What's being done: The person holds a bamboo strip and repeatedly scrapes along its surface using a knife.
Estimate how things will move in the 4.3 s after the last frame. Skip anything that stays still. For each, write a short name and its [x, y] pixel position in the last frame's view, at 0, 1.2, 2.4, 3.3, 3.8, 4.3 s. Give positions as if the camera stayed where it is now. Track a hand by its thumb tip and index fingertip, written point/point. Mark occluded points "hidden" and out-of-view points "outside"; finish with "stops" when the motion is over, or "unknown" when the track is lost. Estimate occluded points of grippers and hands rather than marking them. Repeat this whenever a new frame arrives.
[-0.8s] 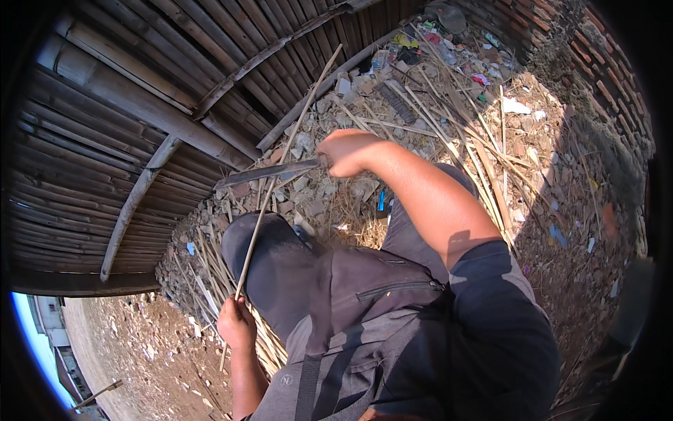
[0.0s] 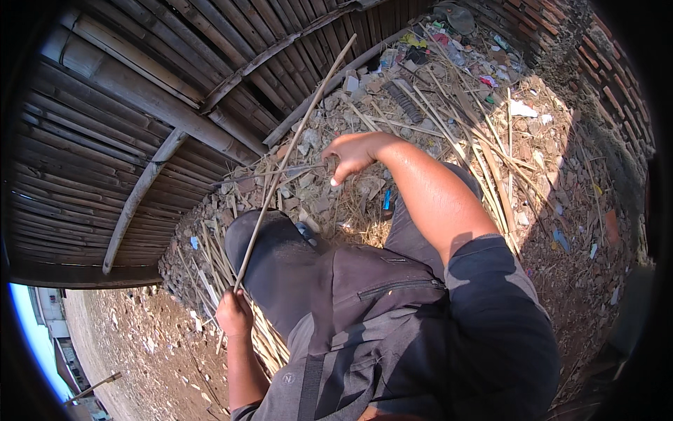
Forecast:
long thin bamboo strip: [276, 178] [277, 213] [271, 181] [277, 181] stops
long-bladed knife: [284, 171] [321, 92] [315, 92] [268, 210] [274, 200] [279, 156]
left hand: [238, 292]/[233, 291] [235, 315]/[233, 323] [245, 301]/[236, 317] [248, 294]/[247, 307] [245, 293]/[248, 310] [244, 294]/[247, 312]
right hand: [337, 189]/[329, 173] [353, 142]/[361, 131] [342, 134]/[348, 118] [322, 202]/[319, 189] [325, 186]/[319, 174] [330, 163]/[328, 148]

